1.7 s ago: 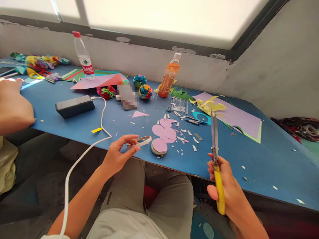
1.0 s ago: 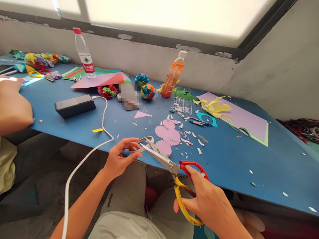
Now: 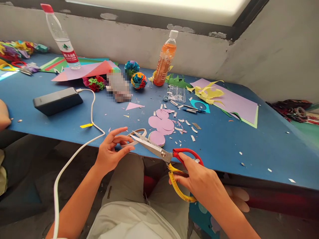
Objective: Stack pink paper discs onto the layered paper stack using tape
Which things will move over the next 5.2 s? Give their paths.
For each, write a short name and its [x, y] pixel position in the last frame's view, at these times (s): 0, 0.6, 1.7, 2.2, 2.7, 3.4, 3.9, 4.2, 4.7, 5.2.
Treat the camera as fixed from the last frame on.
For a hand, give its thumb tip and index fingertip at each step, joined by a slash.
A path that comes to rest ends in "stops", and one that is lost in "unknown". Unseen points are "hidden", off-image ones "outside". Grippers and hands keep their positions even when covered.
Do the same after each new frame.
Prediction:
scissors with red and yellow handles: [168, 158] [178, 154] [193, 161] [193, 166] [194, 168] [197, 166] [200, 169] [201, 169] [204, 170] [204, 173]
thin roll of tape: [134, 137] [121, 130] stops
small piece of double-sided tape: [148, 144] [162, 142] [173, 149] [175, 154] [173, 156] [175, 156] [176, 159] [177, 158] [179, 159] [179, 161]
left hand: [132, 146]/[126, 129] [129, 140]/[129, 132] [152, 139]/[155, 139] [165, 153]/[180, 144] [168, 156]/[182, 142] [167, 148]/[185, 139] [164, 148]/[177, 131] [167, 147]/[178, 144] [161, 146]/[170, 153] [165, 151]/[167, 145]
right hand: [177, 166]/[176, 154] [182, 164]/[188, 149] [201, 170]/[206, 157] [202, 174]/[208, 161] [203, 176]/[208, 163] [211, 175]/[214, 161] [215, 177]/[216, 164] [219, 179]/[221, 163] [223, 181]/[221, 165] [223, 185]/[222, 168]

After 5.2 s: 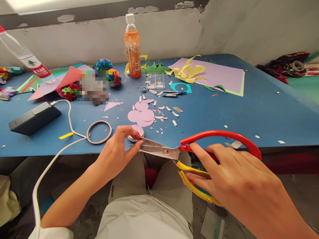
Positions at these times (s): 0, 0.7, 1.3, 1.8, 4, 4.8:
scissors with red and yellow handles: [176, 154] [177, 154] [177, 156] [178, 157] hidden [181, 165]
small piece of double-sided tape: [153, 148] [152, 148] [152, 149] [153, 151] hidden [152, 157]
left hand: [138, 142]/[133, 135] [139, 143]/[138, 138] [137, 143]/[135, 144] [130, 142]/[122, 141] [135, 150]/[135, 149] [124, 149]/[137, 156]
right hand: [193, 162]/[192, 145] [195, 162]/[194, 147] [195, 162]/[193, 145] [198, 167]/[196, 150] unknown

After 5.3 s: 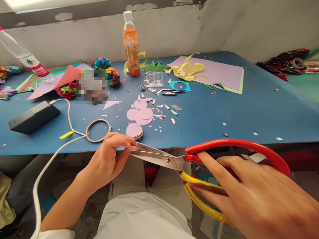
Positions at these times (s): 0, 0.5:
left hand: [129, 147]/[130, 148] [128, 155]/[131, 165]

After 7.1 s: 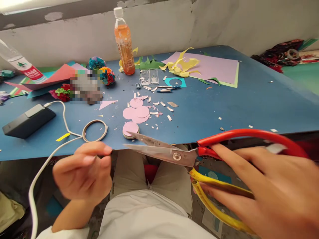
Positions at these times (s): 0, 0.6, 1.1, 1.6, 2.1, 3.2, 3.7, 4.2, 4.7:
scissors with red and yellow handles: [191, 159] [164, 162] [161, 173] [165, 177] [164, 171] [166, 175] [166, 175] [168, 177] [171, 181]
left hand: [109, 152]/[100, 154] [154, 174]/[146, 156] [146, 185]/[139, 163] [151, 193]/[141, 165] [151, 194]/[143, 167] [149, 189]/[137, 160] [148, 188]/[135, 161] [149, 188]/[136, 161] [150, 192]/[140, 163]
right hand: [209, 181]/[205, 147] [160, 186]/[173, 163] [183, 161]/[181, 157] [181, 150]/[174, 146] [173, 144]/[175, 148] [182, 145]/[175, 144] [178, 141]/[174, 144] [181, 140]/[180, 146] [185, 141]/[186, 150]

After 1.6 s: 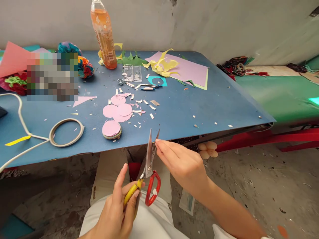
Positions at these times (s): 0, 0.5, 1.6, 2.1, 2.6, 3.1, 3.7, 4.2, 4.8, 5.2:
scissors with red and yellow handles: [148, 173] [146, 168] [149, 171] [148, 171] [150, 172] [153, 175] [150, 172] [167, 117] [162, 117] [164, 116]
small piece of double-sided tape: hidden hidden hidden hidden hidden hidden hidden hidden [147, 131] [136, 145]
left hand: [133, 191]/[123, 164] [132, 193]/[124, 167] [130, 189]/[119, 160] [130, 187]/[117, 160] [131, 187]/[118, 160] [132, 191]/[122, 163] [131, 182]/[120, 159] [162, 121]/[152, 111] [144, 129]/[147, 128] [135, 146]/[137, 142]
right hand: [162, 147]/[156, 143] [155, 141]/[157, 145] [163, 141]/[156, 141] [159, 138]/[155, 141] [161, 137]/[160, 143] [166, 138]/[166, 146] [173, 138]/[178, 142] [183, 94]/[185, 95] [159, 115]/[158, 115] [138, 147]/[136, 146]

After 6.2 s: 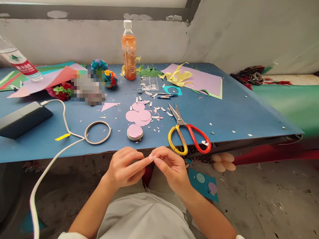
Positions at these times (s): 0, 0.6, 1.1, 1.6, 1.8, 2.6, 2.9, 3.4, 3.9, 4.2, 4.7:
small piece of double-sided tape: [152, 157] [153, 133] [141, 137] [140, 138] [139, 139] [140, 137] [140, 137] [142, 136] [140, 138] stops
left hand: [141, 162]/[153, 159] [140, 133]/[140, 131] [138, 135]/[139, 131] stops
right hand: [155, 157]/[154, 161] [154, 134]/[153, 136] [142, 136]/[142, 139] [142, 137]/[143, 139] [142, 137]/[142, 140] [138, 136]/[148, 134] [139, 138]/[148, 134] [142, 135]/[147, 136] [144, 138]/[141, 140] stops

